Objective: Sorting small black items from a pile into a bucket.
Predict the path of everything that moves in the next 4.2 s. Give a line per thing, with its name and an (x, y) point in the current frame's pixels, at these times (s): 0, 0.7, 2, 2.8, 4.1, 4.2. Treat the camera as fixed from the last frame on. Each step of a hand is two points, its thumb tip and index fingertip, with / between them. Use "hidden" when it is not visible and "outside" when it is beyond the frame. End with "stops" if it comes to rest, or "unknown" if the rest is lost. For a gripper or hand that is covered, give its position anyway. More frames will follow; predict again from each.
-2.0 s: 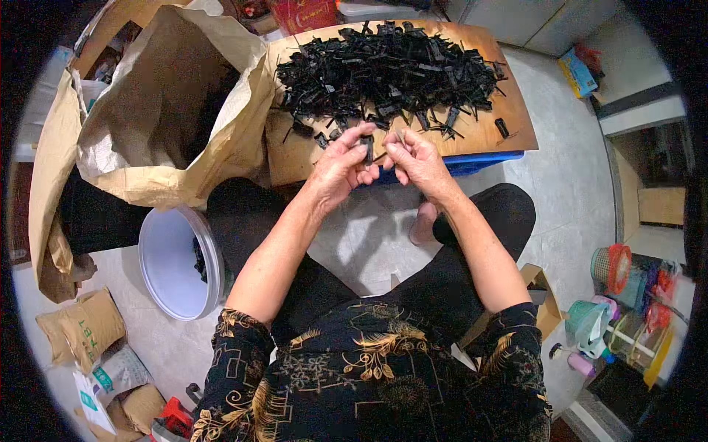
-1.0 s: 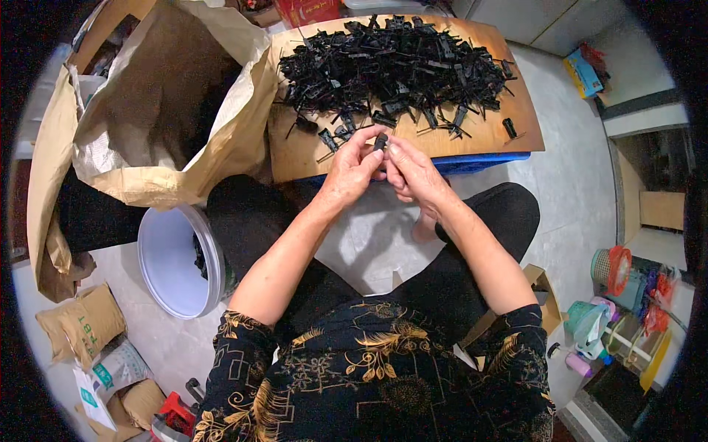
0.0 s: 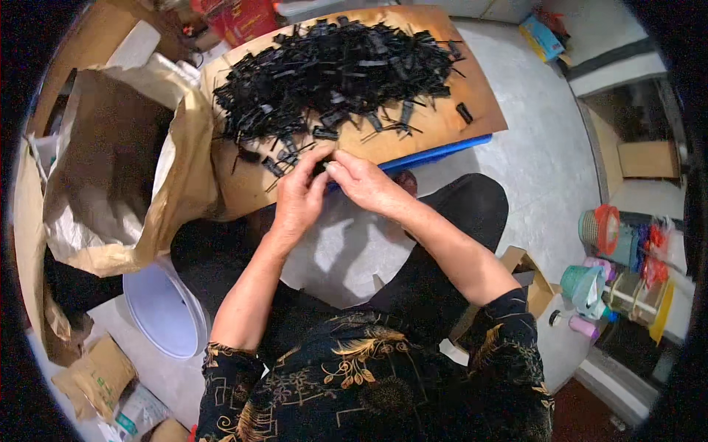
small black plastic part: (323, 165) (324, 195) hidden hidden (307, 212) (307, 213)
small black plastic part: (465, 113) (464, 107) (331, 181) (326, 171) (324, 180) (324, 181)
left hand: (325, 173)/(327, 151) (324, 170)/(322, 176) (350, 189)/(340, 165) (343, 177)/(335, 161) (324, 176)/(333, 158) (323, 177)/(334, 160)
right hand: (331, 167)/(328, 162) (462, 125)/(463, 118) (340, 182)/(347, 180) (341, 173)/(344, 183) (334, 171)/(328, 162) (334, 172)/(327, 161)

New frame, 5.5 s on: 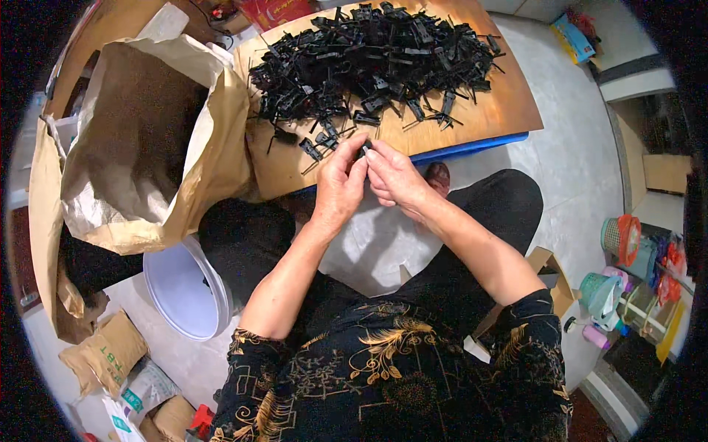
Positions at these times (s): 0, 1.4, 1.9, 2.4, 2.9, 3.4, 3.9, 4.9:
small black plastic part: (447, 104) (438, 100) (359, 144) (354, 146) (362, 153) (357, 142) (347, 154) (357, 167)
small metal trimming blade: hidden (446, 94) (423, 111) (396, 131) (367, 154) (378, 148) (390, 142) hidden
left hand: (364, 158)/(365, 138) (182, 256)/(164, 244) (351, 150)/(361, 130) (362, 157)/(356, 133) (370, 163)/(369, 140) (361, 149)/(357, 127) (342, 154)/(346, 134) (368, 175)/(362, 158)
right hand: (369, 152)/(359, 151) (436, 105)/(437, 108) (379, 168)/(371, 155) (379, 149)/(367, 141) (370, 155)/(362, 145) (362, 145)/(355, 139) (376, 151)/(371, 146) (370, 167)/(363, 177)

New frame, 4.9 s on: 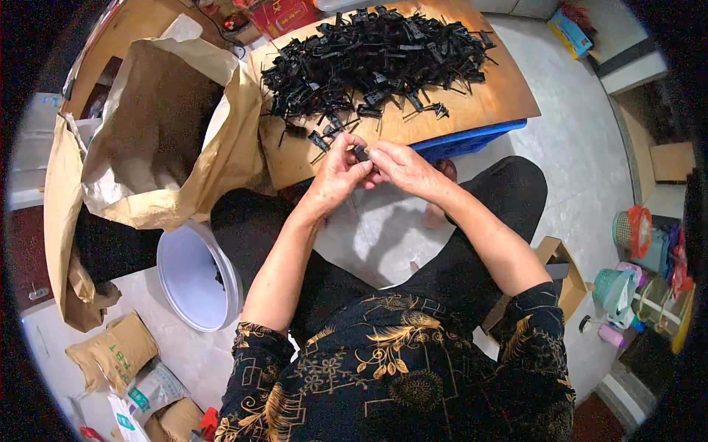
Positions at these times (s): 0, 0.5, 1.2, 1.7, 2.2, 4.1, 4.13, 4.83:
small black plastic part: (361, 154) (356, 156) (350, 142) (352, 184) hidden hidden hidden (341, 184)
small black plastic part: (415, 102) (415, 102) (415, 102) (410, 102) (355, 142) (352, 145) (351, 144) (357, 151)
left hand: (370, 161)/(365, 146) (369, 163)/(361, 151) (355, 139)/(349, 136) (360, 158)/(360, 155) (373, 153)/(355, 127) (363, 154)/(351, 136) (363, 153)/(350, 135) (357, 149)/(367, 132)
right hand: (372, 152)/(367, 163) (366, 157)/(367, 167) (387, 126)/(386, 117) (419, 113)/(423, 104) (369, 154)/(365, 155) (362, 148)/(362, 151) (361, 147)/(361, 149) (371, 145)/(365, 141)

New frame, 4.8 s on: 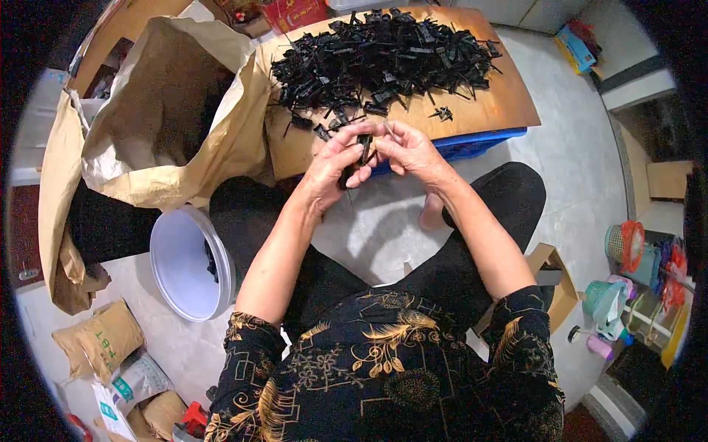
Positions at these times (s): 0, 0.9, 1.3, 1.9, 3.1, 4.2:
small black plastic part: (364, 145) (367, 137) (368, 132) (365, 124) (358, 129) hidden
left hand: (363, 143)/(373, 127) (369, 148)/(367, 127) (369, 147)/(369, 127) (366, 139)/(367, 120) (358, 138)/(358, 120) (269, 207)/(261, 180)
right hand: (378, 140)/(371, 136) (380, 138)/(368, 140) (374, 138)/(364, 135) (371, 131)/(362, 131) (362, 135)/(360, 136) (383, 119)/(382, 114)

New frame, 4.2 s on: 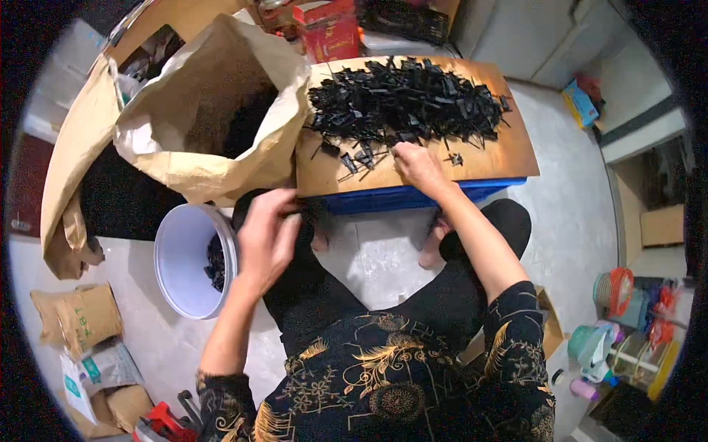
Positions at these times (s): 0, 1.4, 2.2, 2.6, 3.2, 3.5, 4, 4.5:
small black plastic part: hidden (375, 155) (373, 158) (361, 140) (387, 172) (387, 167) (379, 151) (376, 150)
left hand: (292, 219)/(289, 194) (385, 165)/(378, 148) (377, 165)/(372, 150) (366, 141)/(364, 129) (384, 168)/(396, 155) (390, 175)/(397, 157) (379, 160)/(381, 142) (375, 160)/(378, 142)
right hand: (397, 157)/(396, 153) (389, 154)/(387, 163) (382, 158)/(382, 165) (386, 150)/(381, 153) (392, 166)/(380, 163) (389, 162)/(380, 159) (387, 154)/(377, 148) (382, 151)/(373, 146)

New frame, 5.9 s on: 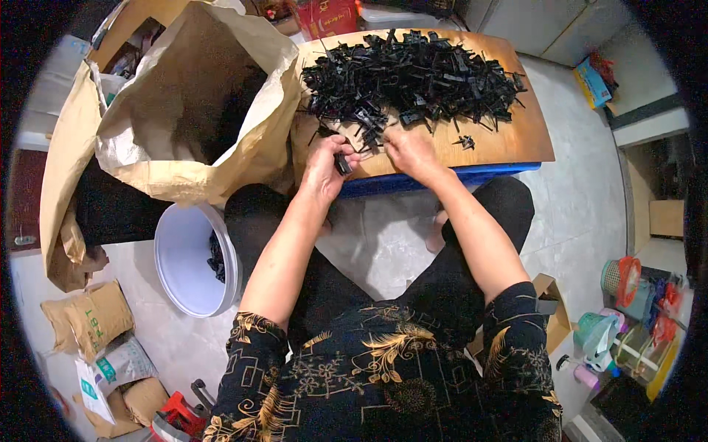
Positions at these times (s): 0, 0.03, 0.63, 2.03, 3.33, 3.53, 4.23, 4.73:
small black plastic part: (342, 165) (341, 165) (369, 161) hidden hidden hidden hidden hidden
small black plastic part: (373, 140) (373, 137) (385, 123) (383, 128) (391, 150) (387, 147) (373, 145) (362, 132)
left hand: (339, 140)/(342, 139) (339, 141)/(342, 138) (381, 124)/(386, 121) (382, 138)/(384, 119) (398, 163)/(399, 139) (395, 159)/(394, 137) (383, 153)/(381, 140) (364, 139)/(357, 121)
right hand: (391, 144)/(389, 139) (391, 142)/(390, 138) (395, 140)/(391, 135) (389, 130)/(379, 126) (395, 147)/(394, 152) (393, 143)/(388, 153) (384, 151)/(381, 158) (369, 135)/(367, 141)

